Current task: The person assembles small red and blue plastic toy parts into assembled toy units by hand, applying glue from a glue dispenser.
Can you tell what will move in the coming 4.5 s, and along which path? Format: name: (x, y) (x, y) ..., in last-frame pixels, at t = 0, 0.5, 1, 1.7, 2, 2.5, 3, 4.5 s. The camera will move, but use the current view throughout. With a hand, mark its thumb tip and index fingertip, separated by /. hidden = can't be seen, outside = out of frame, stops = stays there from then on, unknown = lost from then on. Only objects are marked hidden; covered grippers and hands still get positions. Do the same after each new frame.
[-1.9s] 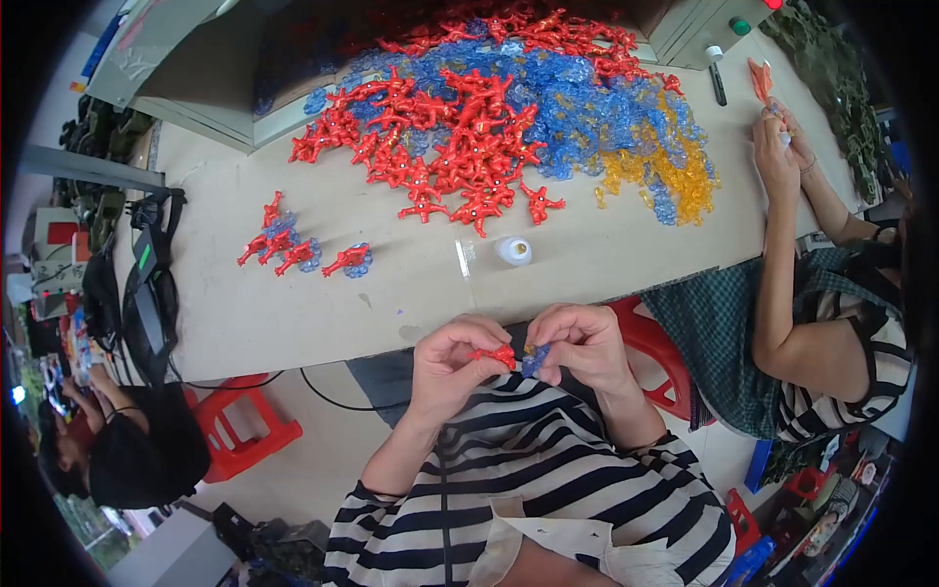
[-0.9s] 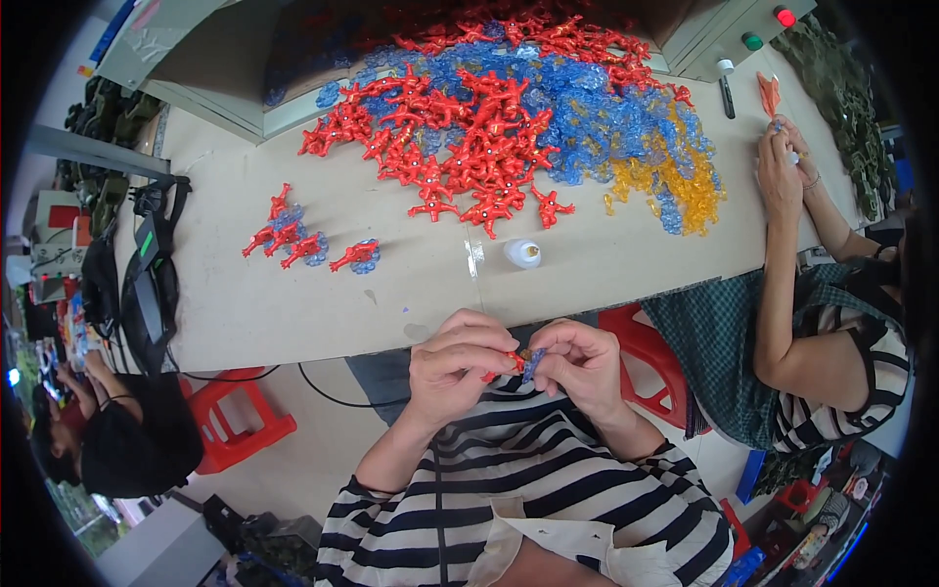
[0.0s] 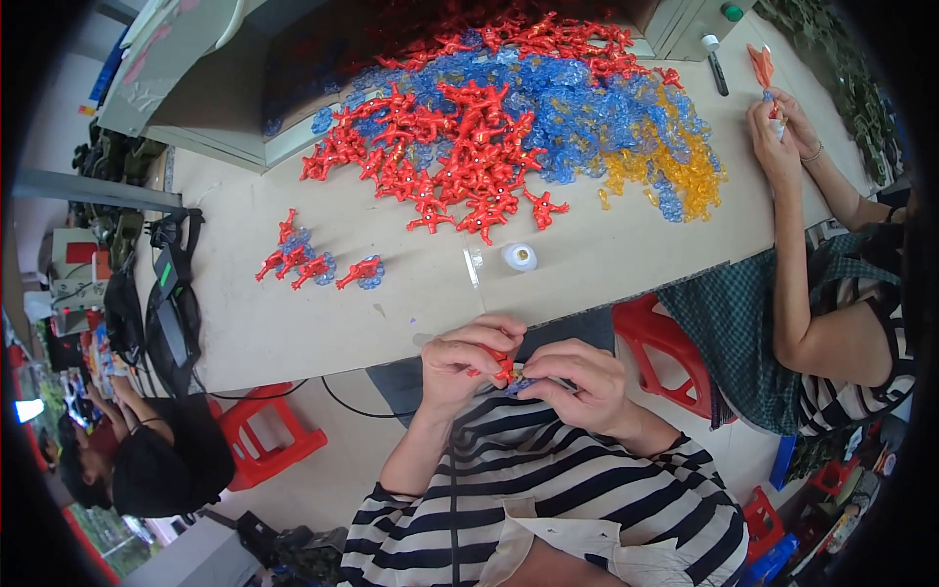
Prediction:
small white glue bottle: (519, 257) (519, 257) (519, 257) (519, 257) (519, 257) (569, 285) (588, 333) (581, 333)
red plastic toy figure: (502, 365) (504, 378) (509, 373) (449, 329) (426, 313) (388, 284) stops
translucent blue toy base: (519, 386) (517, 400) (530, 385) (466, 314) (439, 302) (396, 283) stops
left hand: (508, 378)/(500, 367) (508, 393)/(504, 386) (516, 379)/(514, 371) (443, 328)/(449, 309) (428, 277)/(411, 247) (486, 268)/(488, 237) (475, 346)/(480, 326) (470, 335)/(485, 317)
right hand: (523, 389)/(529, 369) (521, 400)/(527, 383) (528, 379)/(531, 365) (531, 345)/(532, 309) (530, 293)/(542, 243) (554, 296)/(565, 260) (566, 350)/(575, 307) (557, 348)/(566, 307)

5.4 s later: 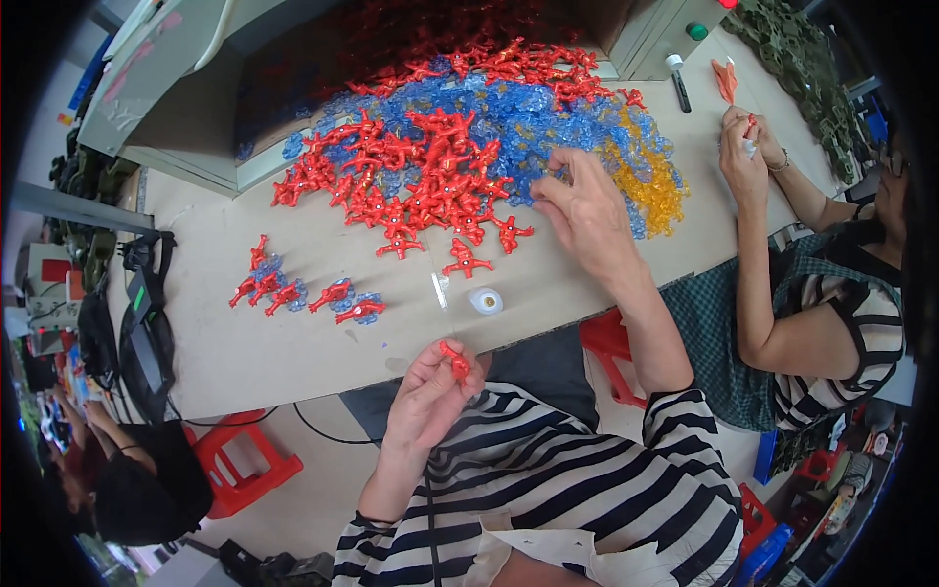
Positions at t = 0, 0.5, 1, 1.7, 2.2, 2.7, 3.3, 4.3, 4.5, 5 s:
red plastic toy figure: (456, 362) (469, 367) (484, 364) (484, 370) (486, 378) (489, 383) (482, 394) (457, 379) (413, 335) hidden
translucent blue toy base: hidden (552, 223) (509, 342) (513, 371) (509, 385) (512, 390) (501, 407) (481, 374) (390, 331) hidden
red toy figure on blue base: (333, 295) (333, 295) (333, 295) (333, 295) (333, 295) (333, 295) (333, 295) (333, 295) (333, 295) (268, 283)
left hand: (444, 368)/(456, 348) (458, 371)/(471, 355) (472, 370)/(486, 354) (489, 381)/(476, 360) (491, 389)/(472, 380) (491, 387)/(482, 378) (488, 398)/(484, 390) (458, 382)/(461, 366) (415, 347)/(409, 329) (286, 279)/(272, 267)
right hand: (552, 200)/(539, 183) (552, 241)/(551, 202) (520, 359)/(510, 333) (503, 393)/(507, 349) (502, 402)/(504, 367) (507, 397)/(513, 367) (502, 413)/(510, 390) (498, 383)/(503, 353) (524, 348)/(533, 314) (513, 331)/(520, 295)

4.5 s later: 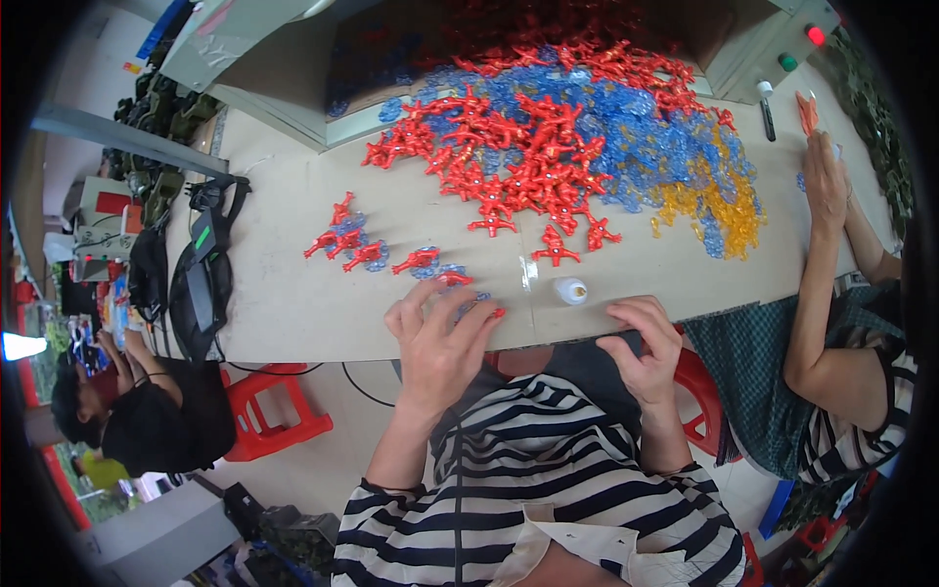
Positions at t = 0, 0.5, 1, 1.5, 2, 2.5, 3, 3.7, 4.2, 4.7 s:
small white glue bottle: (571, 291) (571, 291) (566, 301) (565, 318) (589, 359) (601, 362) (610, 358) (570, 285) stops
red plastic toy figure: (491, 222) (491, 222) (498, 223) (516, 336) (502, 337) (510, 341) (516, 342) (514, 351) (525, 354) (537, 356)
red toy figure on blue base: (418, 261) (350, 239) (330, 236) (330, 236) (330, 236) (330, 236) (330, 236) hidden hidden hidden
left hand: (491, 325)/(490, 306) (367, 239)/(355, 224) (486, 238)/(475, 222) (495, 331)/(507, 312) (485, 339)/(498, 311) (496, 339)/(507, 317) (504, 343)/(514, 316) (502, 355)/(512, 327) (515, 356)/(525, 331) (526, 360)/(537, 332)
right hand: (596, 344)/(611, 312) (588, 326)/(602, 291) (563, 311)/(575, 275) (549, 332)/(556, 295) (565, 371)/(580, 329) (576, 373)/(589, 332) (585, 372)/(597, 333) (630, 275)/(640, 246) (641, 240)/(646, 223) (637, 265)/(641, 237)

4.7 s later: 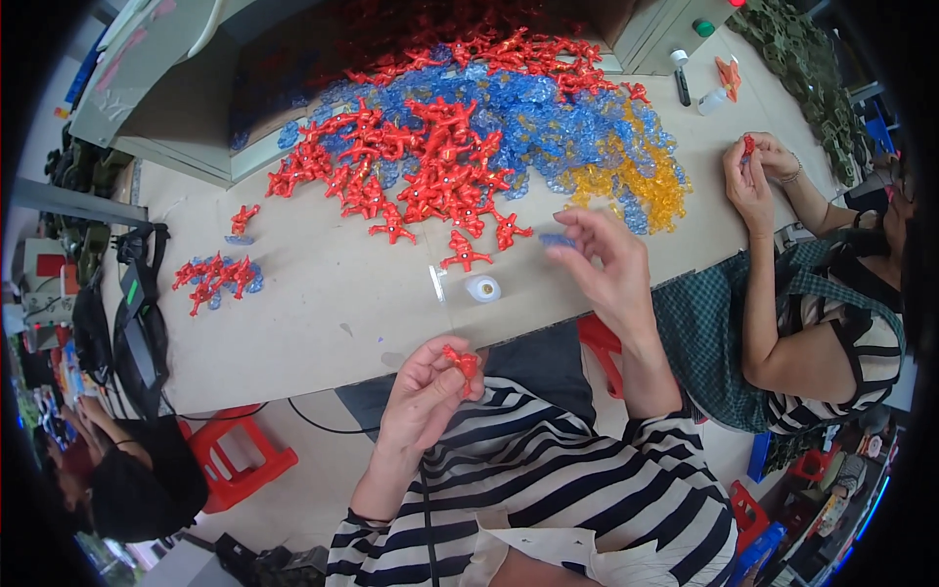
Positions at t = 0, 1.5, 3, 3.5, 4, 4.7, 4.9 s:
red plastic toy figure: (464, 365) (495, 371) (478, 390) (475, 399) (468, 393) (468, 388) (459, 389)
translucent blue toy base: (558, 241) (517, 376) (491, 406) (484, 414) (473, 412) stops
left hand: (453, 371)/(461, 340) (486, 376)/(490, 371) (474, 391)/(461, 390) (467, 399)/(455, 401) (457, 398)/(449, 394) (459, 393)/(451, 388) (449, 392)/(442, 388)
right hand: (557, 256)/(557, 227) (520, 378)/(512, 354) (487, 419)/(500, 391) (480, 427)/(492, 400) (477, 423)/(488, 398) (478, 417)/(486, 391) (473, 420)/(480, 393)

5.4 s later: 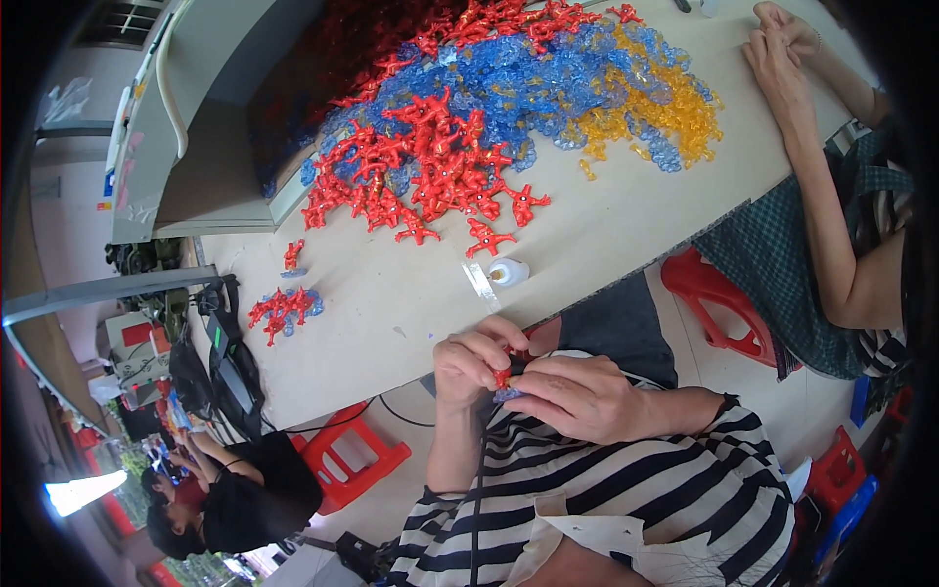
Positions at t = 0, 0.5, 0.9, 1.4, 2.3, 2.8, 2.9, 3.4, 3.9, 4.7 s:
small white glue bottle: (508, 273) (508, 273) (508, 273) (508, 273) (582, 298) (549, 347) (549, 346) (561, 345) (569, 339) (498, 269)
red plastic toy figure: (502, 377) (506, 387) (507, 389) (432, 337) (336, 306) stops
translucent blue toy base: (508, 395) (515, 403) (520, 402) (453, 331) (348, 300) stops
red plastic toy figure: (487, 238) (487, 238) (487, 238) (487, 238) (473, 299) (471, 340) (471, 339) (480, 336) (484, 336) (476, 336)
left hand: (484, 379)/(484, 382) (504, 383)/(492, 390) (503, 383)/(499, 395) (436, 341)/(428, 330) (495, 306)/(474, 283) (467, 347)/(469, 306) (468, 345)/(470, 306) (472, 343)/(475, 295) (481, 343)/(479, 291) (475, 344)/(477, 319)
right hand: (518, 408)/(520, 382) (523, 409)/(523, 384) (522, 403)/(521, 384) (533, 367)/(533, 329) (571, 313)/(572, 267) (541, 358)/(535, 317) (540, 359)/(537, 314) (548, 355)/(545, 313) (557, 353)/(552, 314) (586, 171)/(585, 152)

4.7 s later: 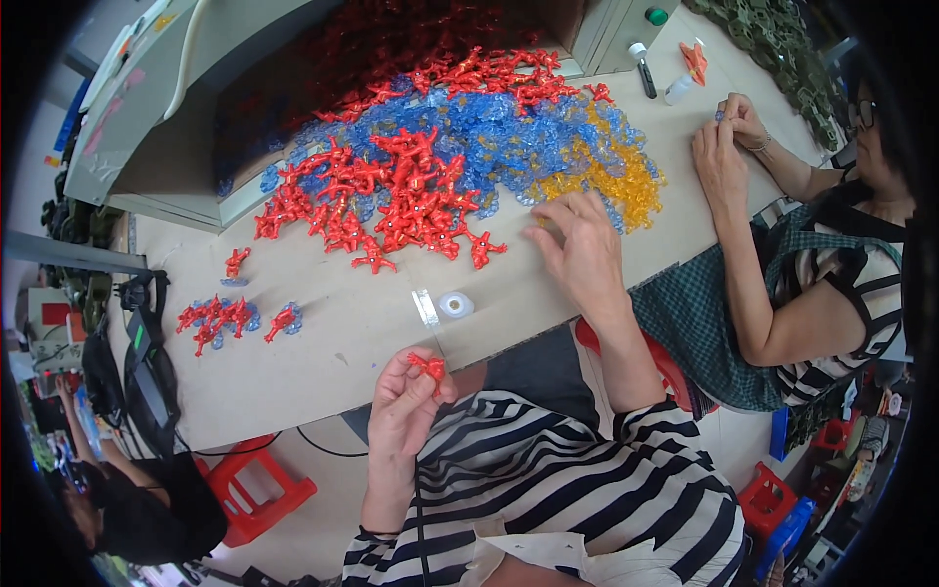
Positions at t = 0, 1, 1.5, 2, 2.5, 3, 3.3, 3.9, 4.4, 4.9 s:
red plastic toy figure: (428, 367) (444, 371) (442, 375) (464, 370) (459, 373) (460, 388) (462, 390) (459, 405) (467, 413) (466, 423)
translucent blue toy base: hidden hidden (532, 257) (529, 315) (490, 356) (494, 386) (492, 390) (488, 412) (485, 424) (481, 434)
left hand: (423, 375)/(426, 351) (440, 381)/(444, 355) (441, 384)/(444, 362) (457, 381)/(461, 355) (460, 380)/(464, 358) (469, 398)/(447, 377) (472, 398)/(454, 381) (471, 410)/(455, 400) (468, 420)/(460, 410) (464, 428)/(462, 427)
right hand: (541, 226)/(544, 209) (523, 223)/(517, 208) (557, 256)/(546, 235) (527, 334)/(525, 292) (503, 373)/(479, 340) (497, 395)/(488, 373) (496, 390)/(485, 370) (487, 417)/(485, 395) (485, 432)/(487, 408) (483, 443)/(489, 419)

